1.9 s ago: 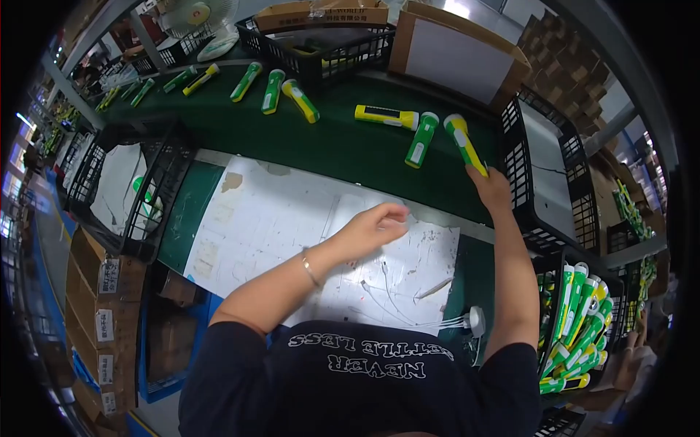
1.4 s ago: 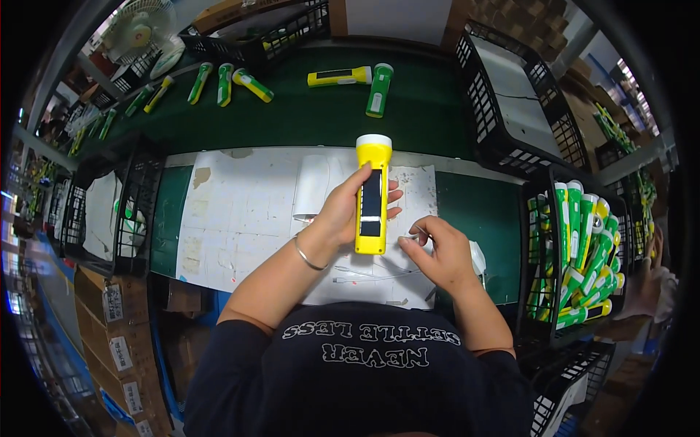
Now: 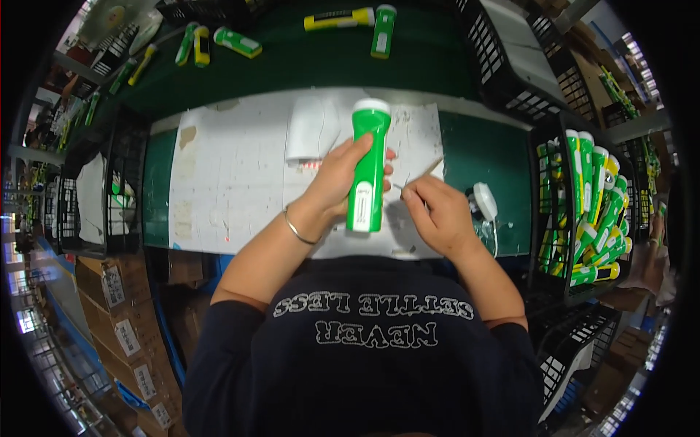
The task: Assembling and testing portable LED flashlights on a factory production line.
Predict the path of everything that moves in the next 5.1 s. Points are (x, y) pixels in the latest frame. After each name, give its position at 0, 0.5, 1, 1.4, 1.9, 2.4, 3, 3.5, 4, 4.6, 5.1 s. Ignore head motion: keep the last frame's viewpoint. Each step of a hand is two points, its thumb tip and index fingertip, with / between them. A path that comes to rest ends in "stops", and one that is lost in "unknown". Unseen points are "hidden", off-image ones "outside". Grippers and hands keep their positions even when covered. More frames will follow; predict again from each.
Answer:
green and yellow flashlight: (367, 166) (352, 171) (354, 177) (373, 198) (371, 194) (374, 195) (360, 183) (362, 180) (351, 188) (336, 172) (352, 173)
small metal tweezers: (400, 188) hidden hidden hidden hidden hidden hidden hidden hidden hidden (396, 163)
white multi-head charging cable: (399, 215) (399, 215) (399, 215) (399, 215) (399, 215) (399, 215) (399, 215) (399, 215) (399, 215) (386, 210) (403, 202)
left hand: (367, 135)/(381, 143) (328, 125)/(364, 131) (363, 156)/(371, 149) (393, 205)/(392, 175) (392, 203)/(390, 182) (400, 199)/(395, 179) (367, 153)/(377, 159) (361, 197)/(366, 164) (352, 212)/(352, 179) (350, 187)/(330, 149) (369, 190)/(350, 148)
right hand: (407, 196)/(410, 197) (371, 271)/(387, 266) (397, 176)/(424, 192) (394, 143)/(399, 151) (382, 147)/(389, 152) (391, 136)/(388, 147) (425, 136)/(410, 150) (399, 195)/(393, 150) (383, 200)/(374, 146) (354, 178)/(362, 169) (379, 172)/(380, 179)

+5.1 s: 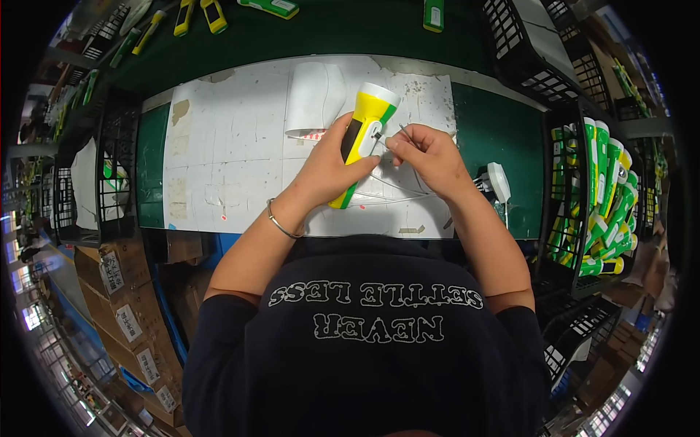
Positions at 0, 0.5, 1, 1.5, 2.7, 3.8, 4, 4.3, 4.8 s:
green and yellow flashlight: (359, 144) (342, 139) (283, 143) (240, 120) (267, 118) stops
small metal tweezers: (407, 135) (359, 136) (317, 139) (282, 143) (320, 109) (323, 102) (321, 101) (311, 108) (306, 116)
white multi-head charging cable: (416, 178) (412, 177) (380, 186) stops
red sticker sheet with curled white backing: (312, 107) (312, 107) (301, 118) (262, 105) stops
left hand: (377, 163)/(356, 117) (357, 143)/(352, 115) (296, 140)/(285, 120) (250, 115)/(237, 102) (281, 112)/(259, 101) unknown
right hand: (389, 144)/(389, 151) (392, 161)/(397, 166) (321, 122)/(331, 97) (288, 148)/(278, 140) (327, 113)/(322, 108) (328, 109)/(321, 107) (324, 110)/(322, 107) (321, 111)/(323, 108) (327, 117)/(322, 113)

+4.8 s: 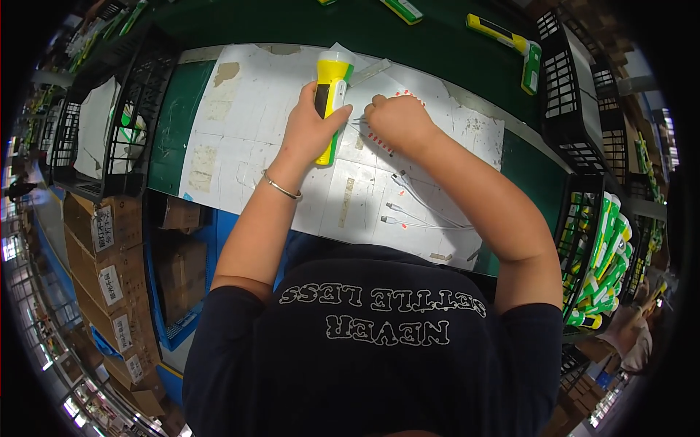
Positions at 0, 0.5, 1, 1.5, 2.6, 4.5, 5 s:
green and yellow flashlight: (330, 108) (329, 111) (354, 145) (344, 170) (126, 197) (50, 296) (50, 296)
green and yellow flashlight: (402, 9) (402, 9) (402, 9) (402, 9) (402, 9) (443, 17) (427, 86)
small metal tweezers: (363, 119) (397, 93) (381, 95) (417, 92) hidden hidden hidden
left hand: (350, 111)/(319, 87) (348, 110)/(317, 86) (372, 139)/(350, 105) (369, 149)/(355, 103) (153, 157)/(151, 150) (163, 172)/(155, 163) (421, 62)/(429, 70)
right hand: (384, 126)/(380, 121) (400, 109)/(400, 104) (393, 100)/(393, 95) (380, 113)/(402, 75) (438, 100)/(421, 93) (443, 41)/(462, 31) (445, 145)/(471, 122)

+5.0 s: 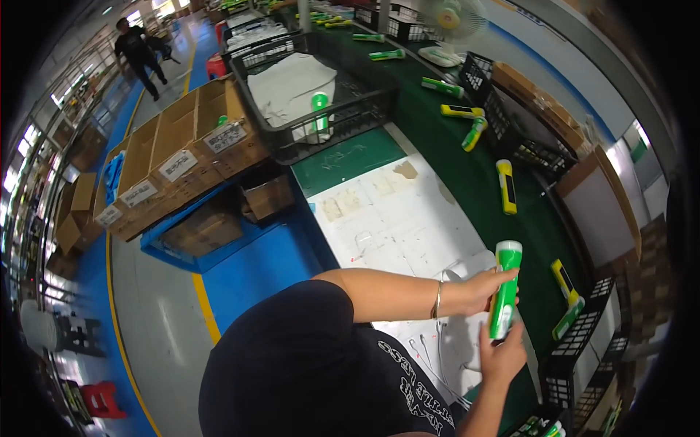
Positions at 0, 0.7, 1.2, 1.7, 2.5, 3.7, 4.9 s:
green and yellow flashlight: (504, 290) (468, 338) (472, 336) (470, 335) (457, 339) (461, 327) (561, 72)
small metal tweezers: hidden (465, 383) (468, 356) hidden hidden hidden hidden
white multi-head charging cable: (440, 369) (440, 369) (440, 369) (440, 369) (440, 369) (467, 367) (450, 366)
left hand: (515, 274)/(513, 282) (492, 324)/(489, 337) (497, 330)/(492, 334) (490, 310)/(490, 330) (423, 317)/(442, 310) (431, 334)/(468, 317) (618, 154)/(617, 119)
right hand: (486, 328)/(509, 326) (456, 379)/(465, 377) (461, 364)/(466, 367) (448, 354)/(454, 369) (463, 378)/(494, 354) (465, 353)/(463, 350) (450, 360)/(449, 353)

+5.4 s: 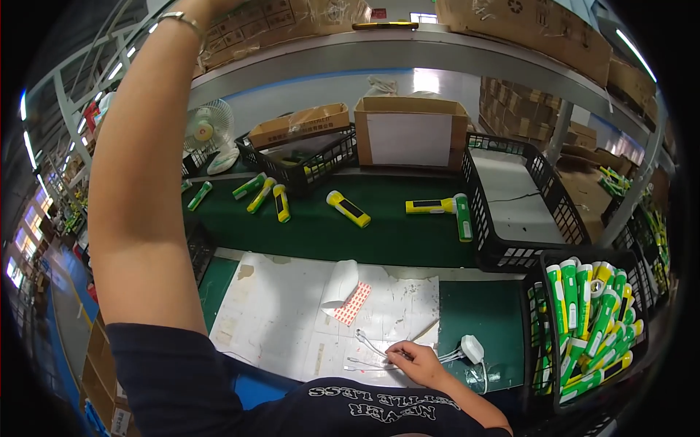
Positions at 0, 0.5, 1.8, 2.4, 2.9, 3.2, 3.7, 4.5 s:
green and yellow flashlight: (349, 209) (349, 209) (386, 308) (383, 322) (390, 350) (390, 348) (393, 348) (378, 323)
white multi-head charging cable: (387, 354) (387, 347) (417, 360) stops
left hand: outside (384, 116)/(396, 96) (385, 284)/(397, 300) (383, 300)/(398, 311) (400, 308)/(416, 306) (409, 317)/(413, 308) (398, 316)/(411, 316) (373, 301)/(389, 305)
right hand: (390, 357)/(388, 354) (391, 353)/(389, 350) (384, 371)/(382, 369) (379, 363)/(376, 362) (370, 381)/(364, 382) (366, 379)/(368, 387) (370, 371)/(370, 380) (387, 351)/(394, 352)

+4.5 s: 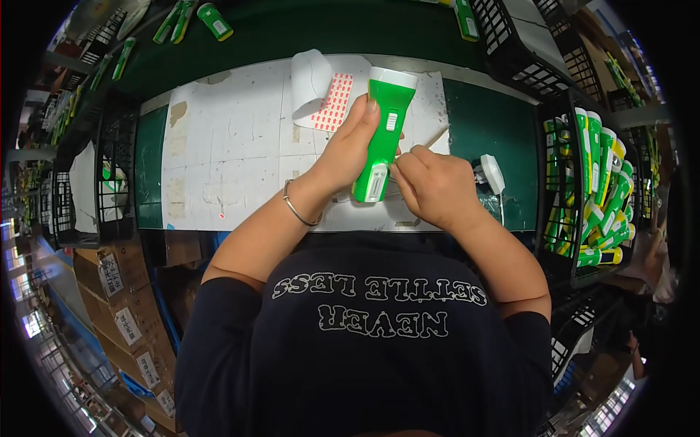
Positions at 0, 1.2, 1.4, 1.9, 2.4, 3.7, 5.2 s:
green and yellow flashlight: (382, 135) (376, 139) (366, 152) (337, 140) (365, 134) (364, 135) (384, 167)
white multi-head charging cable: (432, 187) (432, 187) (432, 187) (390, 179) (422, 160) (419, 161) (431, 184)
left hand: (369, 101)/(389, 107) (318, 161)/(324, 131) (348, 176)/(351, 141) (349, 161)/(328, 123) (377, 162)/(357, 116) (371, 155)/(355, 111) (405, 166)/(408, 148)
right hand: (396, 176)/(407, 178) (435, 159)/(432, 104) (414, 162)/(407, 110) (360, 156)/(367, 149) (394, 139)/(394, 148) (390, 136)/(391, 148) (425, 89)/(412, 114)

